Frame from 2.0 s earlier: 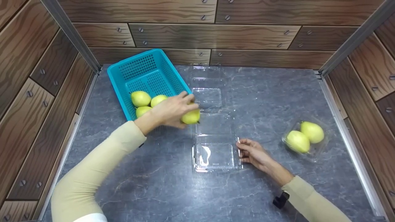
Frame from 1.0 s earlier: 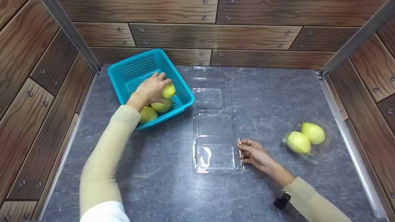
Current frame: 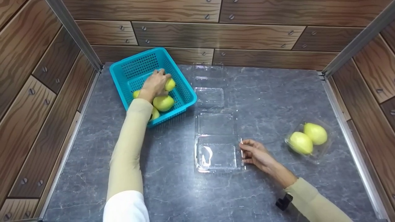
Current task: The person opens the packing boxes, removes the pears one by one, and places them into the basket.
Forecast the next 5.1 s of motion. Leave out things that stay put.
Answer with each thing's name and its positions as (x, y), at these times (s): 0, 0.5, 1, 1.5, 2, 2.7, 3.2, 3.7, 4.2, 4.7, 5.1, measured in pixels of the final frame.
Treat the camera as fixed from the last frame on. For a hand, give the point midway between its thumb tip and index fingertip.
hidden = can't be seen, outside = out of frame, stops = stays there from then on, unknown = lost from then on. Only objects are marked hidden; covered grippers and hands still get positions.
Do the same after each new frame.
left hand: (176, 89) (178, 91) (179, 92) (181, 87) (188, 89) (206, 117) (209, 140) (207, 151) (209, 163) (210, 172) (211, 172)

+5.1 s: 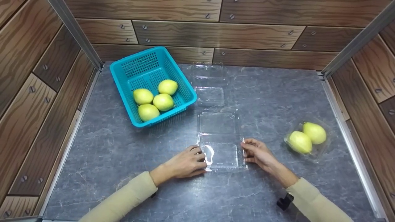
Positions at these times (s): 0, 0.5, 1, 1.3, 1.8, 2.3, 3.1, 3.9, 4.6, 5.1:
empty clear plastic clamshell box: (220, 140) (225, 140) (229, 139) (231, 138) (235, 138) (238, 138) (240, 137) (242, 135) (248, 130) (250, 123)
left hand: (211, 171) (216, 170) (220, 169) (223, 169) (228, 168) (231, 167) (228, 146) (228, 143) (233, 138) (237, 131)
right hand: (246, 146) (250, 146) (254, 143) (259, 140) (248, 149) (239, 167) (240, 167) (244, 164) (252, 157) (256, 150)

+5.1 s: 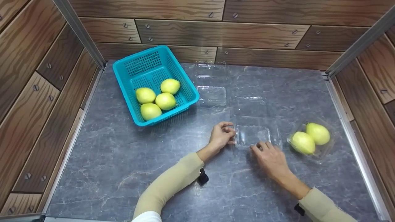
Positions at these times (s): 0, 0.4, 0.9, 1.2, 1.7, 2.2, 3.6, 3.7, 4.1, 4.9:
empty clear plastic clamshell box: (253, 123) (254, 118) (255, 111) (254, 107) (253, 100) (253, 95) (251, 87) stops
left hand: (239, 131) (240, 127) (243, 125) (243, 122) (243, 116) (243, 113) (246, 113) (248, 114) (261, 125) (291, 137)
right hand: (258, 150) (258, 144) (259, 136) (259, 132) (256, 124) (256, 119) (258, 108) (261, 109) (275, 114) (313, 119)

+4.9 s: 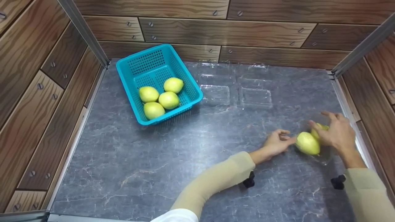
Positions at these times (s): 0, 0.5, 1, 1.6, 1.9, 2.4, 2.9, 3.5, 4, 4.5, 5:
clear plastic box with two pears: (315, 140) (315, 140) (309, 140) (297, 142) (291, 142) (280, 142) (270, 142) (258, 142) (247, 142) (237, 141) (228, 140)
left hand: (296, 137) (300, 142) (294, 140) (282, 138) (276, 137) (265, 136) (255, 134) (244, 133) (235, 131) (225, 129) (218, 127)
right hand: (318, 119) (323, 123) (318, 124) (309, 128) (304, 129) (295, 131) (286, 133) (275, 136) (265, 137) (256, 139) (249, 142)

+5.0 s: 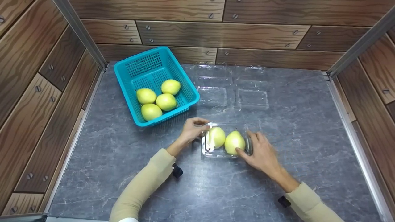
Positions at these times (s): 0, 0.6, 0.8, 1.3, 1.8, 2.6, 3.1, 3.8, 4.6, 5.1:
clear plastic box with two pears: (225, 141) (218, 141) stops
left hand: (215, 128) (210, 126) (209, 125) (200, 132) (203, 141) (204, 138) (205, 132) (198, 133) (204, 148) (208, 150)
right hand: (246, 142) (240, 146) (240, 147) (246, 150) (248, 150) (245, 151) (242, 153) (239, 157) stops

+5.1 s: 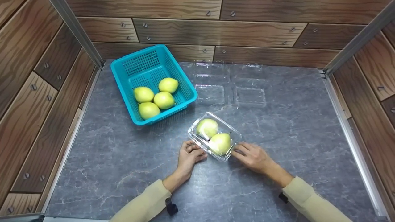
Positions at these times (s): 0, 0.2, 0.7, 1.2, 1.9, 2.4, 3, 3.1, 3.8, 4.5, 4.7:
left hand: (206, 148) (206, 148) (209, 148) (211, 148) (211, 149) (211, 148) (212, 149) (212, 149) (212, 149) (205, 145) (201, 140)
right hand: (237, 154) (238, 154) (236, 154) (234, 158) (234, 155) (235, 155) (236, 154) (236, 154) (239, 151) (246, 141) (247, 140)

